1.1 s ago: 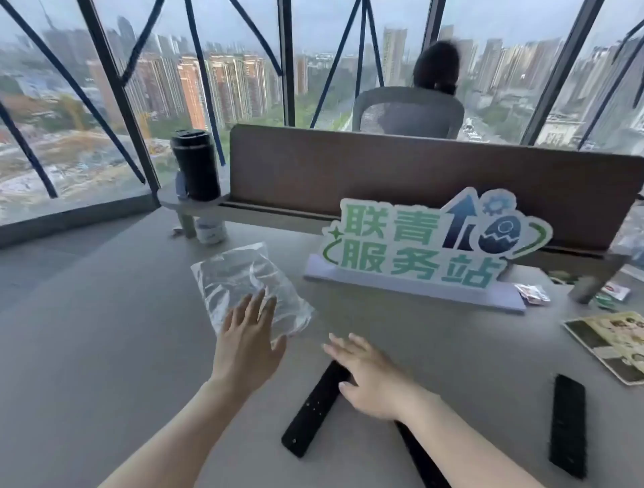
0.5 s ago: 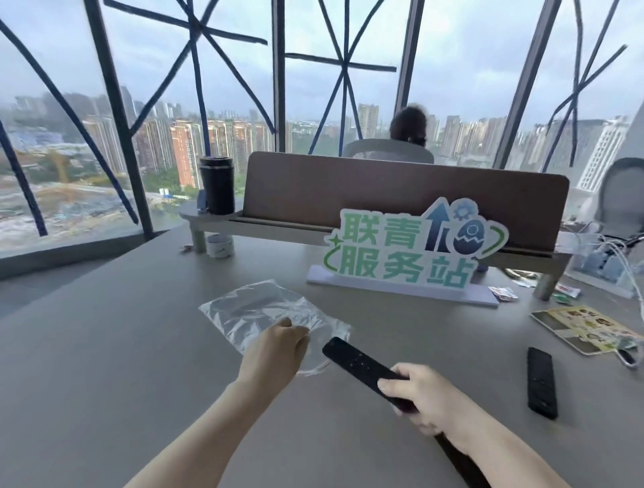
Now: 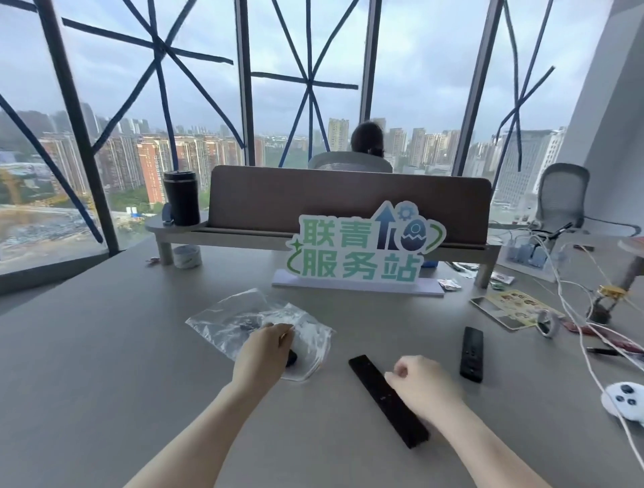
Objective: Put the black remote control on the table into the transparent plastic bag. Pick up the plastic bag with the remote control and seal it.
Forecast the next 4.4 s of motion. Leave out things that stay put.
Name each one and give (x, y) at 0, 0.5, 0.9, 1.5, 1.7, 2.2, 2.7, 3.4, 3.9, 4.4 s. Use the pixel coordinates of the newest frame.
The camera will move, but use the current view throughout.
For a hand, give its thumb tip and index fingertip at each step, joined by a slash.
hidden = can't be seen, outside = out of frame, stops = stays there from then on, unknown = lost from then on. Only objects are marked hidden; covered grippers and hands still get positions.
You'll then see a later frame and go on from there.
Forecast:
transparent plastic zip bag: (262, 332) (289, 339) (321, 358) (317, 359) (322, 360) (317, 368) (327, 363) (390, 364) (416, 364) (411, 357)
black remote with rounded ends: (270, 342) (287, 353) hidden hidden hidden hidden hidden (396, 414) (411, 421) (391, 413)
long black rectangular remote: (388, 400) (414, 389) (344, 362) (329, 376) (334, 374) (327, 382) (361, 390) (424, 404) (451, 396) (441, 394)
short black remote: (472, 353) (472, 353) (472, 353) (467, 351) (469, 355) hidden hidden (383, 409) (418, 410) (410, 414)
left hand: (287, 331)/(293, 335) (352, 327)/(358, 318) (365, 326)/(371, 322) (340, 339)/(340, 352) (356, 336)/(354, 350) (352, 337)/(356, 338) (303, 381)/(314, 363) (330, 262)/(333, 257) (393, 250)/(393, 258) (412, 238)/(410, 243)
right hand: (388, 372)/(394, 384) (447, 397)/(458, 418) (419, 368)/(409, 375) (458, 363)/(465, 373) (483, 360)/(497, 382) (401, 372)/(401, 377) (402, 348)/(395, 344) (462, 264)/(486, 282) (406, 255)/(410, 242) (414, 250)/(417, 253)

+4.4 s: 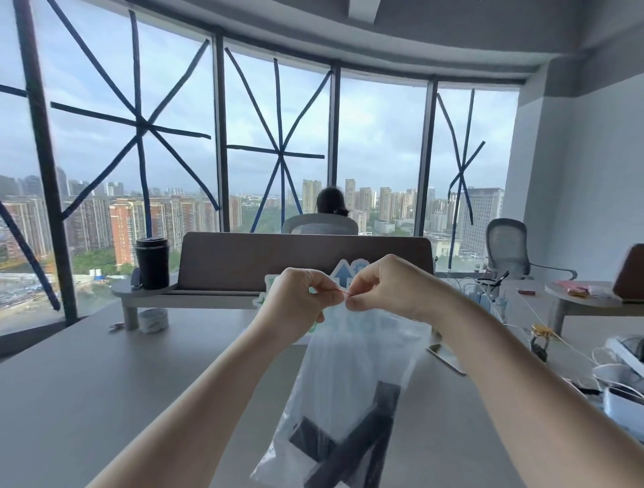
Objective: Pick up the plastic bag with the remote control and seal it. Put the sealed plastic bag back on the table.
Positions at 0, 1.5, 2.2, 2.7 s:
transparent plastic zip bag: (344, 397) (291, 377) (226, 340) (175, 355)
black remote with rounded ends: (324, 449) (270, 426) (218, 377) hidden
long black rectangular remote: (380, 435) (315, 432) (254, 364) hidden
short black remote: (347, 453) (286, 436) (227, 374) hidden
left hand: (342, 294)/(340, 299) (249, 277)/(252, 284) (181, 280)/(184, 276) (121, 354)/(124, 352)
right hand: (344, 304)/(345, 307) (369, 315)/(374, 328) (283, 271)/(276, 281) (208, 362)/(207, 371)

